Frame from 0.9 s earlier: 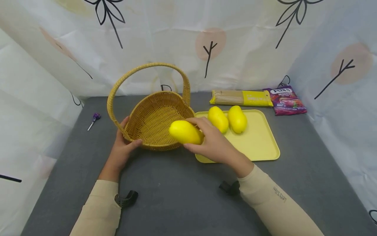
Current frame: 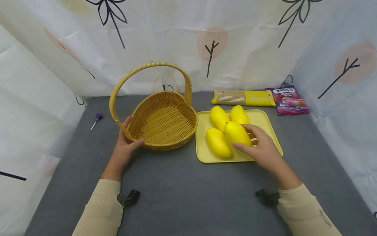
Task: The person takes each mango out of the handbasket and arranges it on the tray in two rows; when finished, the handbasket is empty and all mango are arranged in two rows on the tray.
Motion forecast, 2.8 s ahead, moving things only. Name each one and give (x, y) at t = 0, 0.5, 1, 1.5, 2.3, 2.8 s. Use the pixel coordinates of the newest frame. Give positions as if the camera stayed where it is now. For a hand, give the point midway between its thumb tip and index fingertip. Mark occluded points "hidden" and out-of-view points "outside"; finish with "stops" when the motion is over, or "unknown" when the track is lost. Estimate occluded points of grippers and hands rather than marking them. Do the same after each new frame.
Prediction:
yellow mango: (238, 135) (243, 139) (246, 140) (245, 141) (244, 142) (242, 143)
right hand: (237, 134) (243, 138) (247, 139) stops

